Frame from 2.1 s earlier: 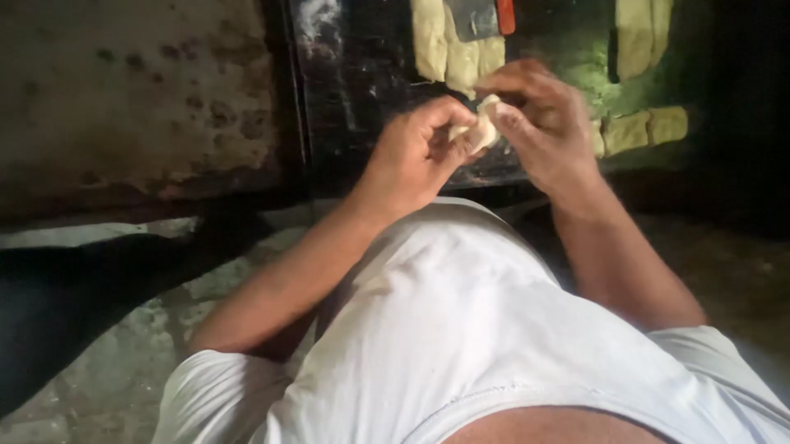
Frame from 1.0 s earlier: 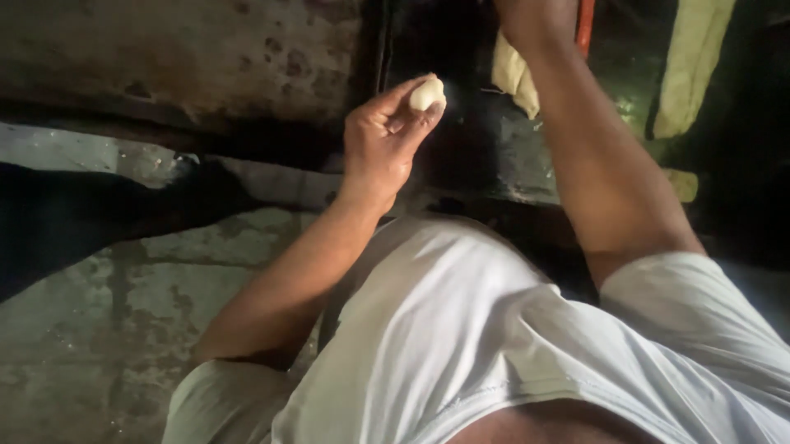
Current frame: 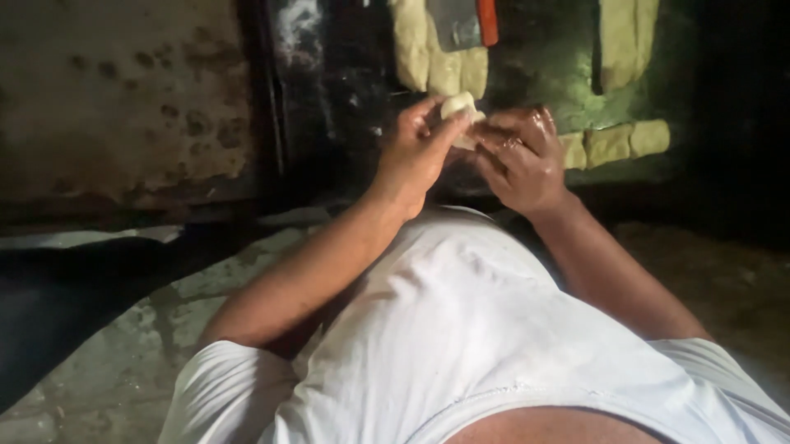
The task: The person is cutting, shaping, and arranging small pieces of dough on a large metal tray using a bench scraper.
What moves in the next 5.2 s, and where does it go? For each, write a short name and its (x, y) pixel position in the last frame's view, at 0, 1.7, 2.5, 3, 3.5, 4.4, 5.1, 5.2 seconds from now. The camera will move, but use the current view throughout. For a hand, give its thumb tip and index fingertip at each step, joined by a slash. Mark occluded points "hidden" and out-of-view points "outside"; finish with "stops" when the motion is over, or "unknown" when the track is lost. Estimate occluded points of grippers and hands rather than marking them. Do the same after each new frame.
small dough piece: (597, 109) (597, 109) (597, 109) (597, 109) (597, 109) (391, 105) (464, 126) (467, 124)
left hand: (470, 119)/(474, 111) (445, 90)/(438, 54) (439, 92)/(438, 81) (442, 103)/(444, 95) (447, 107)/(443, 102) (412, 118)/(404, 112) (479, 144)/(476, 128) (475, 138)/(477, 126)
right hand: (474, 153)/(480, 134) outside outside outside (618, 87)/(616, 72) (462, 2)/(463, 3) (482, 106)/(478, 83) (478, 117)/(470, 101)

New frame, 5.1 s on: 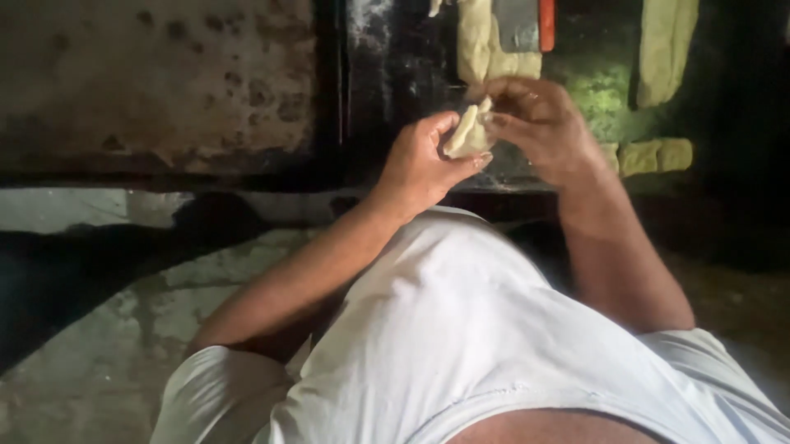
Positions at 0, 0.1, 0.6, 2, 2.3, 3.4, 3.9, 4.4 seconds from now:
small dough piece: (469, 131) (472, 129) (456, 142) (479, 139) (498, 141) hidden hidden hidden
left hand: (480, 152)/(478, 136) (477, 146)/(479, 134) (454, 138)/(458, 125) (457, 133)/(457, 88) (438, 116)/(446, 85) (457, 83)/(463, 66) (463, 86)/(469, 64) (452, 86)/(451, 79)
right hand: (486, 115)/(485, 92) (480, 125)/(475, 108) (470, 149)/(474, 147) (496, 135)/(494, 127) (483, 159)/(490, 126) unknown

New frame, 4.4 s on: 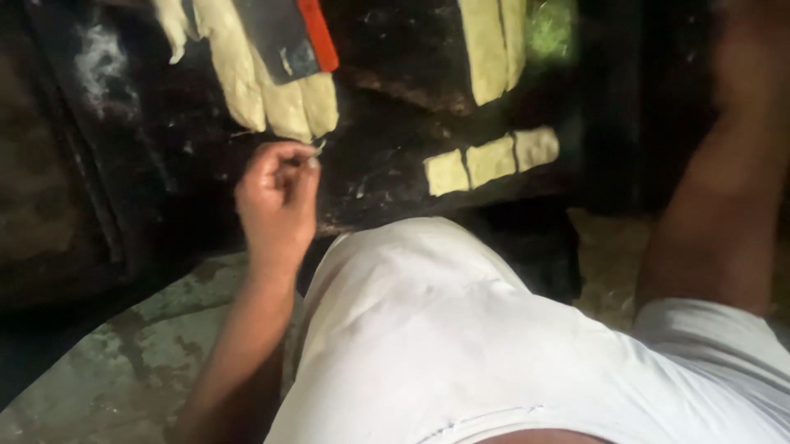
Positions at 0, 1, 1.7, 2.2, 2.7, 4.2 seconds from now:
small dough piece: (446, 173) (314, 207) (348, 224) (309, 202) (211, 205) (376, 195)
left hand: (313, 162)/(309, 155) (339, 193)/(349, 177) (367, 225)/(346, 217) (339, 206)/(354, 192) (253, 184)/(251, 171) (307, 202)/(290, 146)

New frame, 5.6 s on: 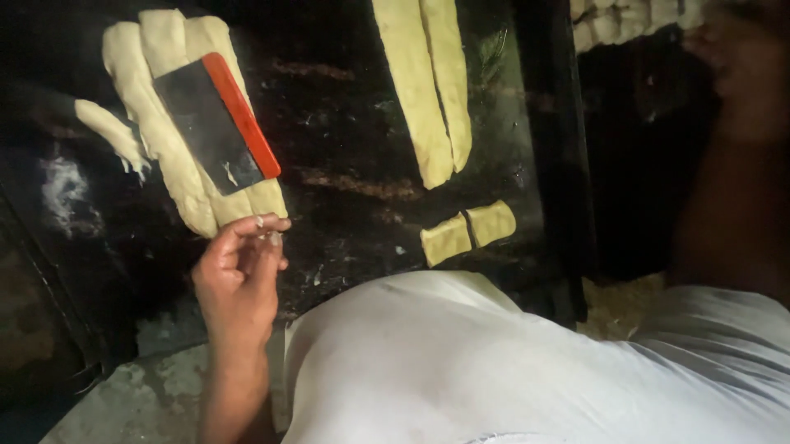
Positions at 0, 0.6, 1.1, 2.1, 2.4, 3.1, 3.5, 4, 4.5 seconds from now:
small dough piece: (446, 239) (446, 239) (403, 260) (293, 285) (275, 279) (268, 282) (258, 276) (222, 261) (265, 262)
left hand: (274, 236)/(267, 220) (278, 234)/(275, 226) (351, 269)/(346, 241) (326, 279)/(295, 278) (292, 269)/(271, 281) (295, 284)/(272, 263) (292, 260)/(298, 238) (249, 241)/(252, 220) (290, 241)/(297, 223)
right hand: (713, 51)/(706, 33) (630, 62)/(612, 49) (432, 247)/(428, 226) (345, 254)/(343, 234) (350, 320)/(328, 313) (293, 246)/(286, 243) (303, 290)/(299, 283) (311, 311)/(278, 276) (316, 266)/(306, 264)

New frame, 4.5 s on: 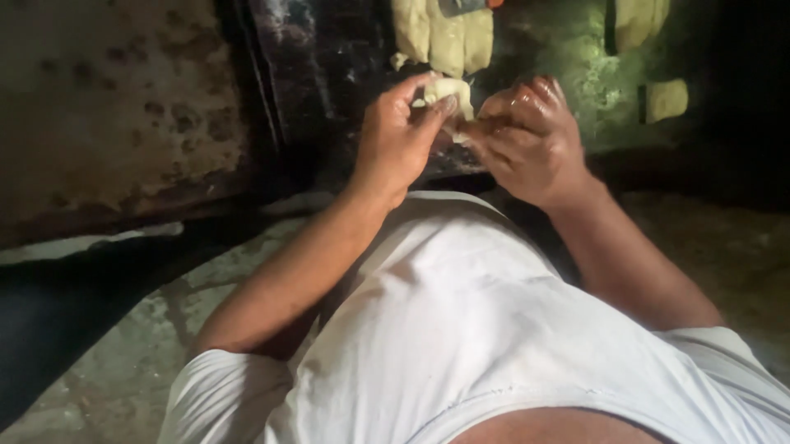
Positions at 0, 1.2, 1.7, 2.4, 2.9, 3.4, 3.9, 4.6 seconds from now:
small dough piece: (449, 100) outside hidden hidden hidden hidden hidden hidden
small dough piece: (667, 100) (667, 100) (667, 100) (667, 100) (490, 124) (456, 128) (473, 117) (422, 109)
left hand: (450, 103)/(455, 89) (457, 85)/(459, 62) (450, 82)/(453, 69) (473, 97)/(471, 91) (483, 140)/(492, 123) (449, 123)/(460, 113) (470, 137)/(445, 139) (420, 120)/(400, 90)
right hand: (473, 133)/(471, 123) outside outside (684, 77)/(680, 54) (502, 128)/(495, 94) (467, 152)/(467, 137) (496, 122)/(492, 106) (443, 105)/(438, 82)

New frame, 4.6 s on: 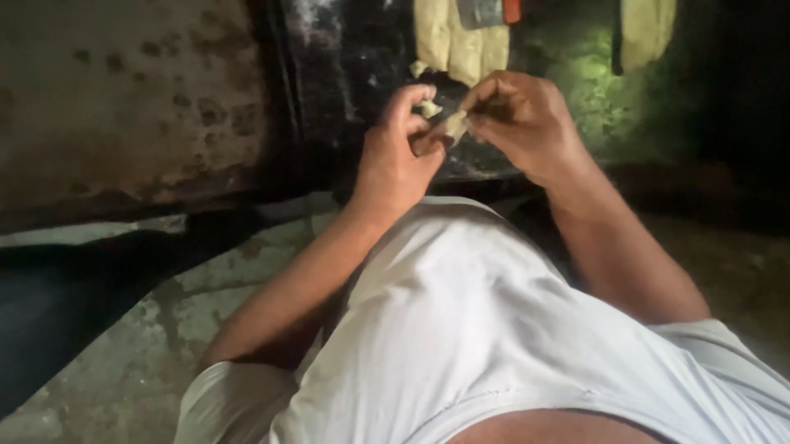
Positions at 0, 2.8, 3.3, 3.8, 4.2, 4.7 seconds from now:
bench scraper with red handle: (489, 12) (489, 12) outside outside stops
long dough strip: (494, 48) (494, 48) (494, 48) (492, 93) (491, 119) (560, 95)
left hand: (448, 134)/(429, 103) (452, 112)/(451, 105) (462, 119)/(458, 111) (459, 121)/(455, 114) (478, 97)/(492, 58) (482, 127)/(460, 113)
right hand: (470, 120)/(467, 97) outside unknown

